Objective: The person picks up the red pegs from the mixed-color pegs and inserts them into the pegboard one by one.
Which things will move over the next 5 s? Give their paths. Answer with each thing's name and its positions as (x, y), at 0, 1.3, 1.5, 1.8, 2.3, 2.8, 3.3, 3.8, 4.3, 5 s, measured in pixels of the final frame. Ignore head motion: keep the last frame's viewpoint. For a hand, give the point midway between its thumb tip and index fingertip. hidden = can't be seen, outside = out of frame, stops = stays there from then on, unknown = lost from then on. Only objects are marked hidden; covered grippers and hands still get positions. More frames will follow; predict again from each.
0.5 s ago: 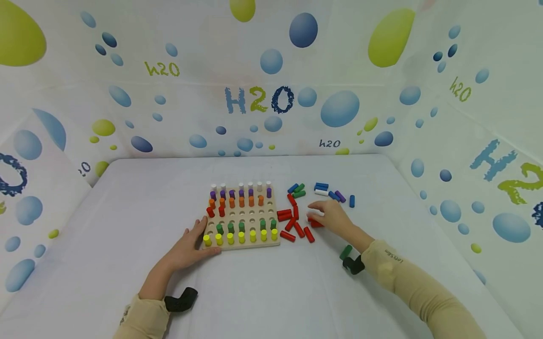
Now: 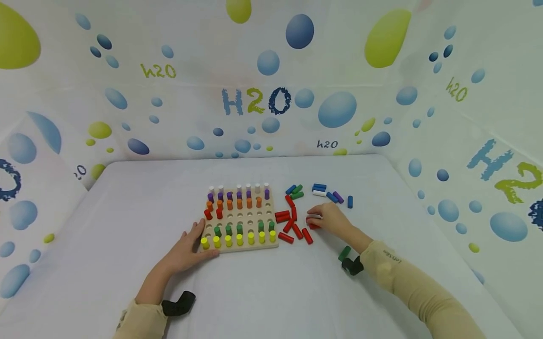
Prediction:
red peg: (312, 216) (313, 219) (313, 217) (310, 214) (311, 209) (311, 206) (304, 202) (291, 201) (280, 199) (263, 200)
right hand: (301, 218) (300, 222) (300, 220) (301, 216) (303, 206) (304, 203) (297, 200) (286, 198) (274, 196) (255, 198)

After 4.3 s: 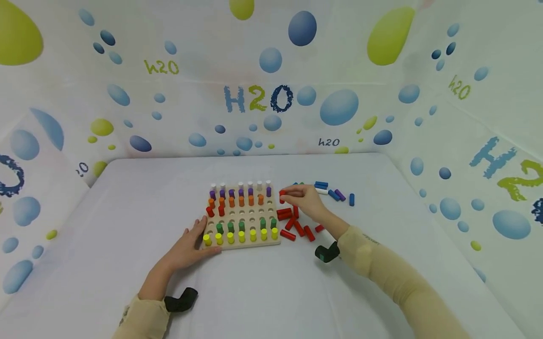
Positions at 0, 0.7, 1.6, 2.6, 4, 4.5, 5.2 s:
red peg: (282, 197) (265, 198) (244, 203) (232, 208) stops
right hand: (276, 194) (257, 195) (236, 199) (225, 206) (226, 209) (230, 206) (252, 200)

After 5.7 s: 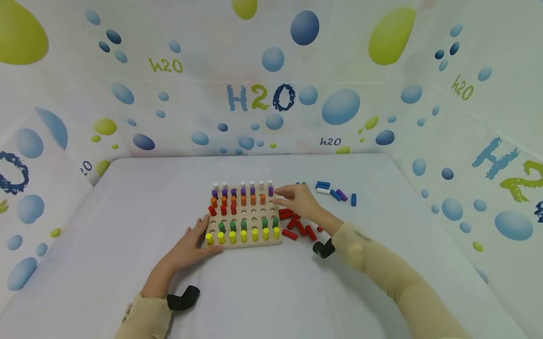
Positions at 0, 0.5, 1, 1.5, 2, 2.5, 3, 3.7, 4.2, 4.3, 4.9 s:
red peg: (287, 216) (287, 216) (287, 216) (288, 216) (286, 219) (289, 215) (293, 208) (291, 201) (281, 201) (278, 201) (261, 202)
right hand: (267, 197) (276, 200) (277, 213) (279, 221) (277, 224) (279, 219) (285, 210) (285, 201) (275, 198) (272, 197) (254, 197)

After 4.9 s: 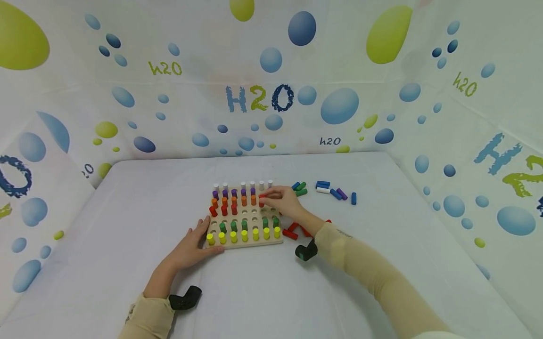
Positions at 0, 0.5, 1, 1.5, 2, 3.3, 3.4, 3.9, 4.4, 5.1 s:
red peg: (261, 202) (250, 203) (244, 205) stops
right hand: (254, 197) (242, 200) (236, 203) (236, 204) (235, 207) (254, 199) (257, 198) (271, 195) (275, 203) (275, 214)

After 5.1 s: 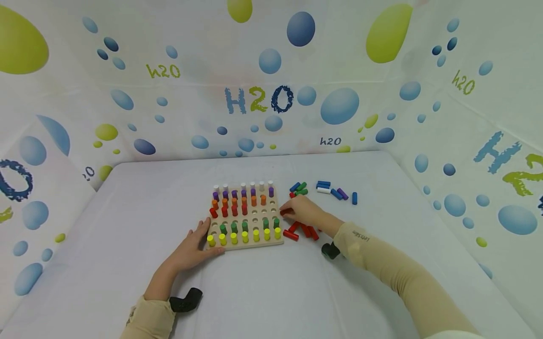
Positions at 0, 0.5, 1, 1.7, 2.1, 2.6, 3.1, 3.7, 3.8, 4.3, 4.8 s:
red peg: (286, 211) (288, 213) (291, 212) (291, 206) (292, 203) (287, 202) (275, 202) (261, 204) (259, 204) (253, 207) (254, 207)
right hand: (275, 215) (279, 218) (280, 216) (284, 207) (284, 203) (279, 200) (267, 199) (252, 201) (250, 201) (245, 204) (246, 206)

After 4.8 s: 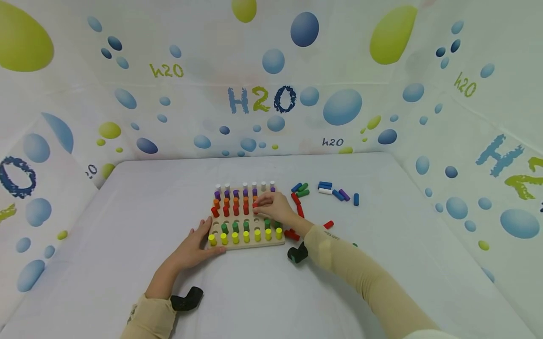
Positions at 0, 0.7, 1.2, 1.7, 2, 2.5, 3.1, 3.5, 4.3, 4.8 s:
right hand: (247, 206) (249, 206) (260, 202) (277, 200) (286, 200) (293, 205) (294, 218) (294, 220) (292, 208) (294, 202)

